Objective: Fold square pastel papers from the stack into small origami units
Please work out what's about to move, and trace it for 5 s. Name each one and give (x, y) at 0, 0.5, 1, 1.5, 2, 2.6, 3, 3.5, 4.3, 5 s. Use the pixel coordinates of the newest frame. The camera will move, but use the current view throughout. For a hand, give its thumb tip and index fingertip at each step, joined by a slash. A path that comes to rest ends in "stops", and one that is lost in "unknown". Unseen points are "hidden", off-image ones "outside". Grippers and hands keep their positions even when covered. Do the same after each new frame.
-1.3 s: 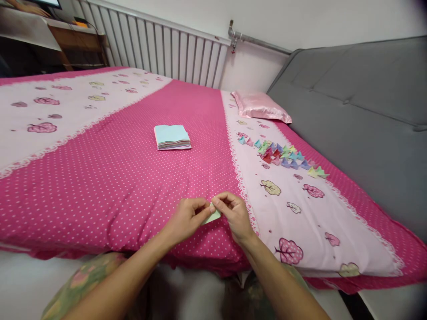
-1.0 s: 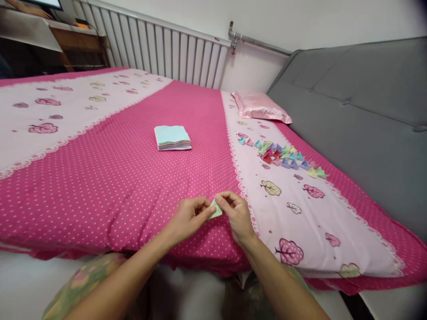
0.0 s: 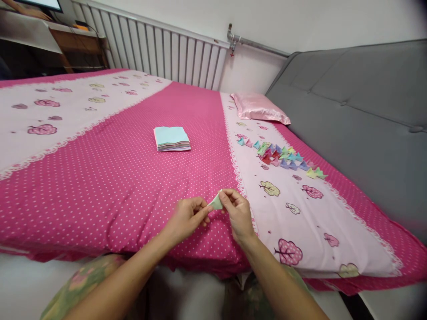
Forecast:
light green origami paper: (216, 202) (212, 197) (212, 199) (213, 198) (213, 201) (212, 200) (210, 205) (207, 203) (204, 197) (208, 204)
left hand: (213, 208)/(210, 218) (207, 203)/(202, 215) (206, 207)/(201, 211) (208, 208)/(201, 213) (214, 212)/(206, 207) (213, 209)/(214, 198) (210, 211)/(215, 201) (211, 203)/(211, 196) (211, 205)/(206, 192) (214, 208)/(211, 196)
right hand: (221, 194)/(219, 194) (216, 196)/(215, 191) (216, 195)/(213, 194) (216, 196)/(213, 193) (218, 196)/(212, 193) (214, 201)/(207, 192) (212, 206)/(207, 191) (214, 206)/(206, 197) (216, 209)/(204, 195) (211, 202)/(209, 201)

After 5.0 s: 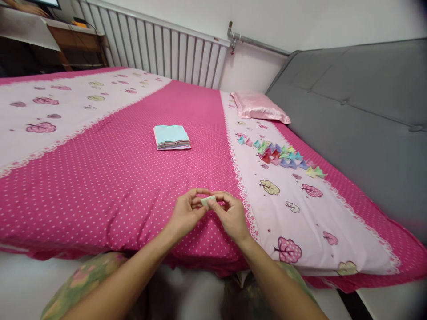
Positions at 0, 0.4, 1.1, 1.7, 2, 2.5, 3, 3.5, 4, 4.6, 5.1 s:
light green origami paper: (207, 202) (210, 199) (214, 202) (213, 199) (210, 194) (209, 195) (205, 198) (204, 197) (207, 201) (208, 203) (210, 204)
left hand: (214, 206)/(211, 195) (215, 206)/(212, 206) (218, 207)/(213, 215) (215, 205)/(210, 212) (212, 200)/(208, 207) (210, 202)/(208, 201) (208, 200)/(205, 198) (207, 199)/(205, 195) (206, 203)/(210, 200) stops

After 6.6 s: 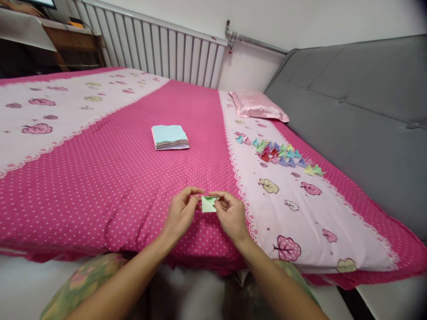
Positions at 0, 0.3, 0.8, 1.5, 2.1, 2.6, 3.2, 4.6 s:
left hand: (199, 196)/(205, 192) (207, 204)/(209, 187) (213, 209)/(214, 197) (211, 207)/(212, 194) (207, 203)/(214, 193) (207, 205)/(212, 192) (207, 208)/(210, 193) (202, 200)/(207, 196)
right hand: (214, 201)/(209, 194) (220, 198)/(216, 192) (218, 198)/(215, 194) (216, 199)/(215, 198) (213, 201)/(213, 195) (211, 204)/(211, 194) (213, 206)/(206, 202) (208, 208)/(206, 203)

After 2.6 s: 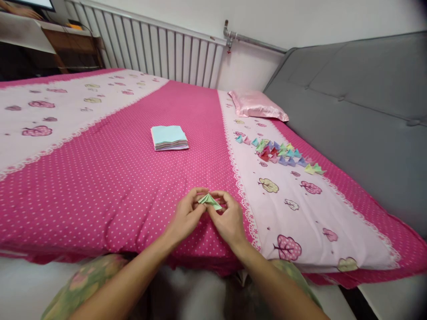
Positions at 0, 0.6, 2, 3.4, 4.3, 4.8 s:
left hand: (206, 205)/(211, 192) (206, 208)/(209, 193) (201, 201)/(206, 196) (202, 196)/(205, 197) (202, 195)/(205, 196) (203, 192)/(205, 196)
right hand: (210, 204)/(210, 194) (212, 206)/(205, 202) (208, 208)/(205, 204) (202, 211)/(205, 209) (201, 211)/(203, 207) (203, 210)/(206, 197)

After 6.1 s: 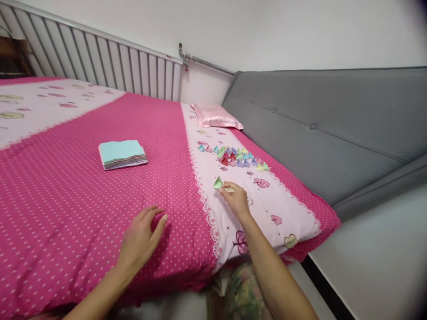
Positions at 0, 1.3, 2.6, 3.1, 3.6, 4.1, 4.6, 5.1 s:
light green origami paper: (219, 184) (255, 167) (254, 172) stops
light blue paper sheet: (121, 150) (121, 150) (121, 150) (121, 150) (121, 150) (119, 156) (114, 156) (165, 216)
left hand: (165, 218)/(164, 211) (175, 225)/(169, 208) (127, 218)/(113, 205) (126, 220)/(116, 207) (126, 222)/(117, 207) (126, 222)/(116, 208) (125, 222)/(116, 207) (118, 218)/(117, 206)
right hand: (221, 189)/(221, 187) (259, 170)/(256, 167) (156, 168)/(157, 158) (116, 165)/(117, 158) (112, 167)/(115, 161) (115, 166)/(115, 162) (128, 157)/(127, 157) (157, 244)/(154, 241)

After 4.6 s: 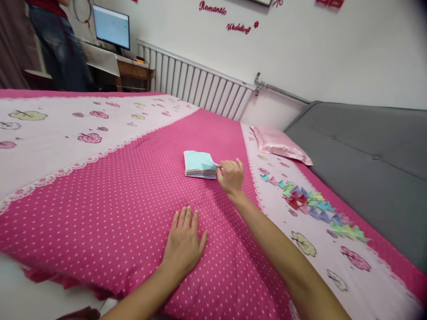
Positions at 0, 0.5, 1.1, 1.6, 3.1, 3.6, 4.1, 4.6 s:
light blue paper sheet: (203, 161) (247, 246) (243, 237) (240, 241) (255, 243) (258, 237) (258, 239) (260, 244)
left hand: (206, 231)/(198, 211) (210, 230)/(206, 214) (248, 255)/(252, 235) (251, 254)/(242, 225) (249, 254)/(243, 225) (249, 250)/(249, 237) (252, 250)/(256, 248) (256, 256)/(261, 255)
right hand: (219, 168)/(216, 167) (243, 281)/(237, 274) (241, 240)/(239, 219) (247, 240)/(247, 221) (284, 261)/(282, 230) (282, 259)/(278, 247) (284, 256)/(281, 252) (282, 258)/(276, 253)

